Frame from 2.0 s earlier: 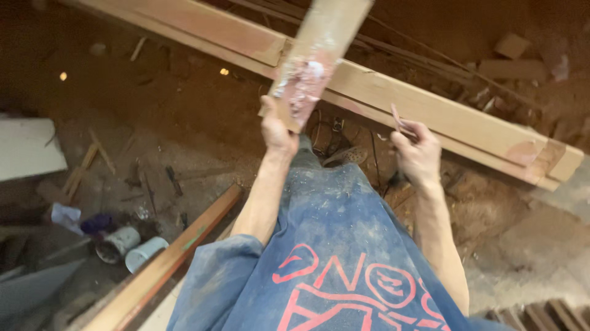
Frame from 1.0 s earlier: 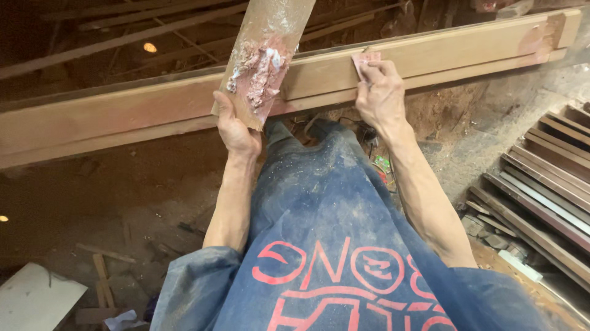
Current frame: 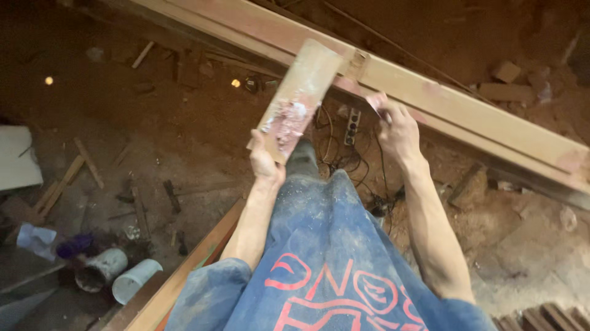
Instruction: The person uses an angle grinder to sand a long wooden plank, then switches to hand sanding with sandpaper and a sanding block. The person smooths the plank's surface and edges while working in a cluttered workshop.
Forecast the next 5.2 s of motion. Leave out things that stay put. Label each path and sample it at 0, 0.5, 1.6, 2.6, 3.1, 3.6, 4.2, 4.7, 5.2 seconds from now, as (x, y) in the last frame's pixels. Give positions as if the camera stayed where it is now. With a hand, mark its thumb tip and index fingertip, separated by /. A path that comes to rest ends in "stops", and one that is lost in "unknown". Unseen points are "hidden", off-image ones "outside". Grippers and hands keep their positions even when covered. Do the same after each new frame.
short wooden board with pink filler: (299, 99) (258, 71) outside outside outside outside stops
pink-stained putty knife: (380, 107) (361, 92) (274, 114) (259, 110) (289, 145) (336, 157) (408, 176) (436, 157) (419, 186)
long notched wooden plank: (355, 69) (355, 69) (355, 69) (355, 69) (355, 69) (392, 138) (422, 143) (401, 135) (386, 152)
left hand: (250, 131)/(269, 117) (217, 110)/(239, 99) (129, 64)/(148, 57) (83, 22)/(116, 27) (154, 63)/(153, 66) (291, 123)/(330, 88) (300, 105)/(331, 92) (301, 102)/(333, 82) (295, 113)/(334, 91)
right hand: (382, 118)/(381, 106) (360, 118)/(361, 98) (273, 117)/(281, 114) (252, 115)/(262, 115) (286, 143)/(296, 147) (332, 160)/(343, 159) (412, 156)/(414, 164) (425, 137)/(436, 157) (415, 170)/(427, 191)

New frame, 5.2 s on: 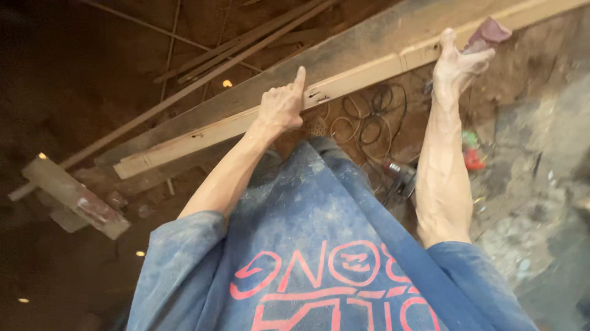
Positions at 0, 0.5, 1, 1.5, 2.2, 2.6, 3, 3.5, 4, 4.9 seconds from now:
pink-stained putty knife: (479, 43) (414, 90) (413, 72) (433, 58) (375, 90) (369, 84) (365, 110) (341, 125) (339, 101) (410, 91)
long notched wooden plank: (404, 61) (408, 57) (418, 48) (425, 46) (447, 42) (430, 43) (435, 40) (420, 48) (431, 39) (428, 39)
left hand: (294, 116)/(302, 64) (300, 110)/(294, 83) (292, 104)/(291, 75) (307, 105)/(302, 82) (307, 114)/(300, 67) (305, 108)/(300, 72) (303, 110)/(300, 77) (297, 110)/(295, 82) (290, 114)/(293, 81) (289, 112)/(290, 86)
right hand: (456, 34)/(496, 36) (394, 70)/(418, 79) (391, 50)/(423, 52) (405, 39)/(442, 46) (368, 101)/(380, 79) (358, 100)/(366, 88) (363, 118)/(367, 110) (340, 119)/(347, 126) (343, 103)/(341, 111) (403, 106)/(401, 79)

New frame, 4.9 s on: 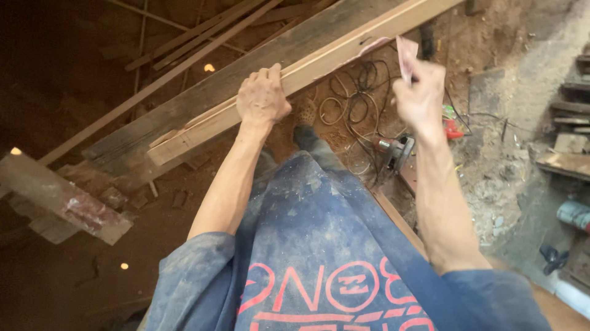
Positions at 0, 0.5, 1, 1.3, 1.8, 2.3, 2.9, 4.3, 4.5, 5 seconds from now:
short wooden board with pink filler: (63, 197) (63, 197) (63, 197) (63, 197) (63, 197) (63, 197) (63, 197) (87, 180) (83, 167) (83, 167)
pink-stained putty knife: (407, 64) (354, 70) (365, 67) (365, 68) (365, 58) (358, 51) (281, 91) (118, 208) (208, 141) (267, 86)
long notched wooden plank: (442, 3) (414, 11) (431, 2) (432, 3) (423, 8) (413, 1) (395, 28) (365, 14) (365, 14) (391, 3)
left hand: (277, 96)/(276, 68) (273, 99)/(270, 69) (271, 100)/(267, 72) (271, 98)/(269, 72) (271, 100)/(269, 69) (271, 97)/(268, 69) (250, 111)/(209, 81) (119, 231)/(126, 224) (125, 225)/(126, 224) (183, 96)/(177, 90)
right hand: (400, 81)/(397, 53) (350, 70)/(344, 64) (367, 79)/(355, 63) (374, 80)/(363, 68) (371, 75)/(359, 60) (369, 60)/(360, 55) (273, 98)/(273, 81) (133, 216)/(121, 211) (209, 153)/(205, 144) (270, 101)/(264, 90)

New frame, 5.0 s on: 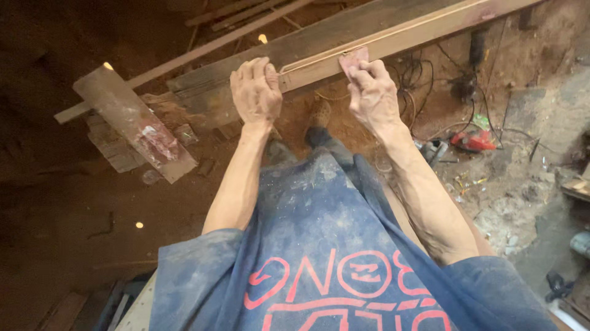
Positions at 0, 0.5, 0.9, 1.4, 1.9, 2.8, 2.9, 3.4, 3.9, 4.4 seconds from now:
pink-stained putty knife: (356, 69) (355, 79) (355, 75) (367, 60) (345, 64) (359, 61) (351, 63) (350, 64) (285, 104) (403, 81)
long notched wooden plank: (516, 3) (500, 11) (497, 6) (490, 3) (487, 4) outside outside (456, 11) (489, 3) (504, 0)
left hand: (271, 64)/(265, 57) (268, 65)/(264, 57) (268, 65)/(264, 58) (265, 65)/(261, 57) (263, 65)/(260, 59) (267, 63)/(263, 57) (267, 64)/(263, 57) (256, 61)/(261, 53) (248, 63)/(253, 55) (268, 75)/(245, 56)
right hand: (354, 85)/(352, 72) (351, 88)/(351, 77) (351, 90)/(351, 76) (361, 71)/(364, 58) (342, 85)/(340, 69) (366, 80)/(359, 62) (349, 84)/(347, 66) (343, 66)/(341, 60) (284, 109)/(280, 99) (399, 91)/(403, 76)

